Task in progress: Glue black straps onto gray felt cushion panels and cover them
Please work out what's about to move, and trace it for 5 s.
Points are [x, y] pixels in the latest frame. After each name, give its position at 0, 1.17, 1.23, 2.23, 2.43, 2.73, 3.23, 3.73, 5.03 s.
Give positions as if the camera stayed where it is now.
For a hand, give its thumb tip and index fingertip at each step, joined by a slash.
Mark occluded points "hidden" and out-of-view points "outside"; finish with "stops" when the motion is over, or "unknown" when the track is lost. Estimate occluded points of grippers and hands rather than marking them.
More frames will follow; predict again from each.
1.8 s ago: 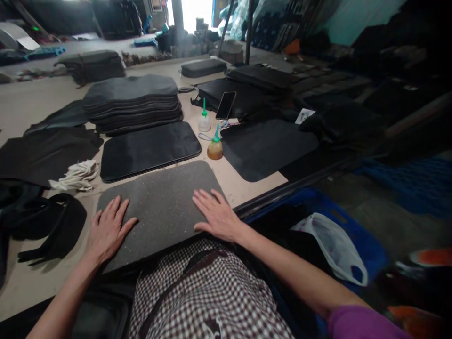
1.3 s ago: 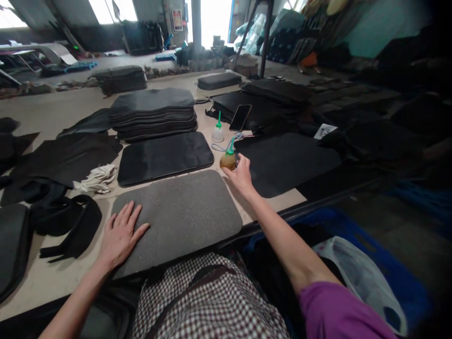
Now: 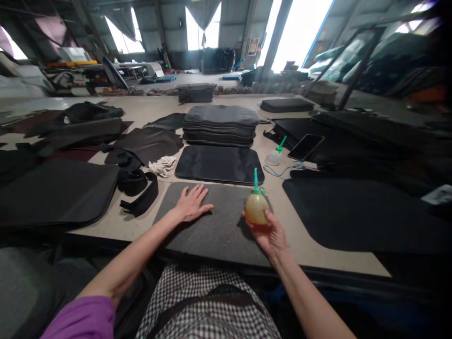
amber glue bottle with green nozzle: [257, 206] [205, 210] [196, 211] [157, 216] [162, 210] [172, 197] [181, 182] [200, 181] [282, 190]
left hand: [214, 206]/[210, 189] [211, 233]/[208, 215] [209, 231]/[206, 214] unknown
right hand: [264, 210]/[257, 204] [213, 206]/[212, 198] [202, 207]/[204, 198] [167, 224]/[167, 206] [170, 217]/[171, 199] [175, 201]/[180, 187] [181, 184]/[188, 174] [200, 183]/[206, 173] [275, 189]/[285, 181]

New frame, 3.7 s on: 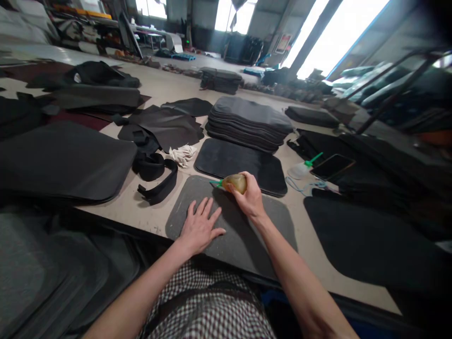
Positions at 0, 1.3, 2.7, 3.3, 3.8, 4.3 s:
amber glue bottle with green nozzle: [234, 184] [313, 210] [215, 238] [303, 277] [383, 320] [352, 262]
right hand: [231, 185]/[237, 175] [311, 209]/[322, 202] [209, 245]/[217, 227] [300, 285]/[305, 263] [387, 325]/[391, 306] [358, 266]/[371, 259]

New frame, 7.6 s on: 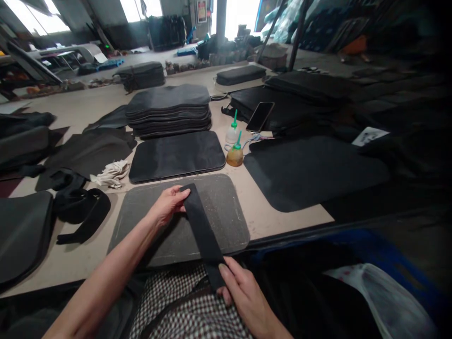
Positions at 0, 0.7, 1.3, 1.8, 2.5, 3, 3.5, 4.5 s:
black strap: [203, 235] [207, 215] [207, 214] [206, 215] [206, 212] [201, 215] stops
left hand: [193, 191]/[191, 192] [201, 179]/[199, 179] [198, 181]/[202, 181] [202, 186]/[202, 181] [199, 185]/[197, 186] [184, 180]/[184, 176] [96, 219]/[90, 217] [78, 213]/[75, 212]
right hand: [221, 266]/[212, 262] [214, 238]/[214, 235] [213, 243]/[213, 239] [212, 247]/[210, 243] [213, 250]/[212, 244] [207, 252]/[211, 253] [177, 255]/[193, 253] [160, 255]/[176, 258]

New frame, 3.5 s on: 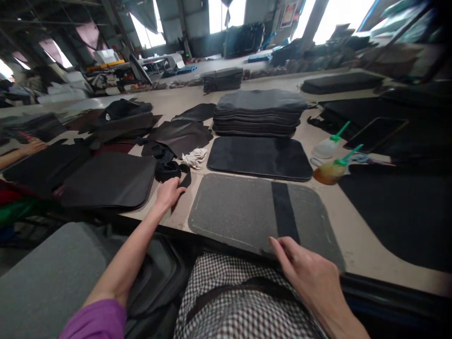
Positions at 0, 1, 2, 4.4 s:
black strap: hidden [177, 178] [171, 172] [156, 145]
left hand: [185, 188]/[180, 185] [176, 179]/[172, 177] [162, 159]/[162, 158] [150, 132]/[146, 125]
right hand: [275, 244]/[281, 251] [257, 238]/[264, 248] [259, 242]/[265, 254] [240, 253]/[226, 242]

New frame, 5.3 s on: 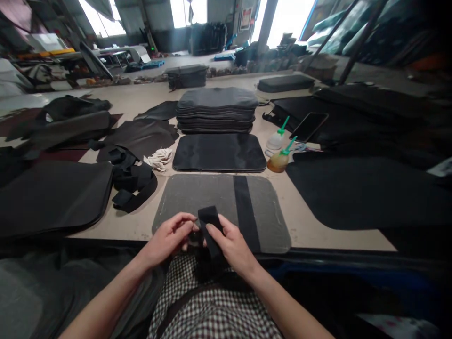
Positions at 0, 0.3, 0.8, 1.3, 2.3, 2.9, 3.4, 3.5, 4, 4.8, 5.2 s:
black strap: [210, 237] [201, 231] [192, 209] stops
black fabric cover sheet: [357, 191] [357, 191] [357, 191] [357, 191] [357, 191] [357, 191] [357, 191] [357, 191] [355, 192] [366, 209] [317, 227]
left hand: [194, 226]/[198, 224] [196, 199]/[193, 204] [195, 175]/[194, 176] [197, 175]/[195, 176] [191, 181]/[192, 178] [194, 175]/[195, 174] [190, 172]/[193, 166] [191, 170]/[193, 164] [267, 193]/[267, 189] [342, 211]/[324, 207] [314, 215]/[300, 202]
right hand: [207, 225]/[203, 222] [200, 225]/[202, 206] [194, 223]/[193, 222] [192, 221]/[192, 221] [184, 236]/[183, 236] [180, 251]/[182, 239] [255, 225]/[249, 224] [294, 220]/[287, 214] [339, 229]/[329, 224] [346, 246]/[329, 238] [426, 246]/[440, 235]

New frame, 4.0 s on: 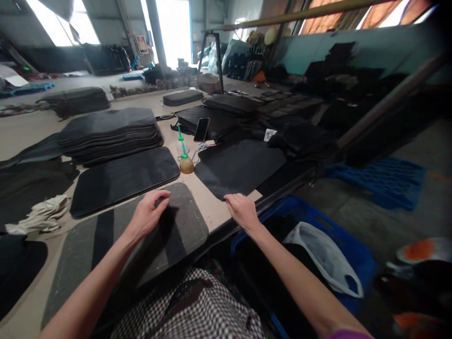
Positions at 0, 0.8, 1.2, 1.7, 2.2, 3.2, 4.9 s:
black fabric cover sheet: [239, 168] [242, 178] [230, 203] [229, 204] [225, 193] [159, 185] hidden
left hand: [168, 200]/[171, 196] [211, 192]/[209, 192] [205, 201]/[199, 194] [204, 197]/[201, 195] [184, 195]/[182, 186] [26, 230]/[39, 215] unknown
right hand: [229, 201]/[225, 199] [223, 215]/[216, 214] [263, 189]/[266, 179] [279, 189]/[281, 193] [306, 187]/[309, 185] [245, 187]/[248, 185] unknown

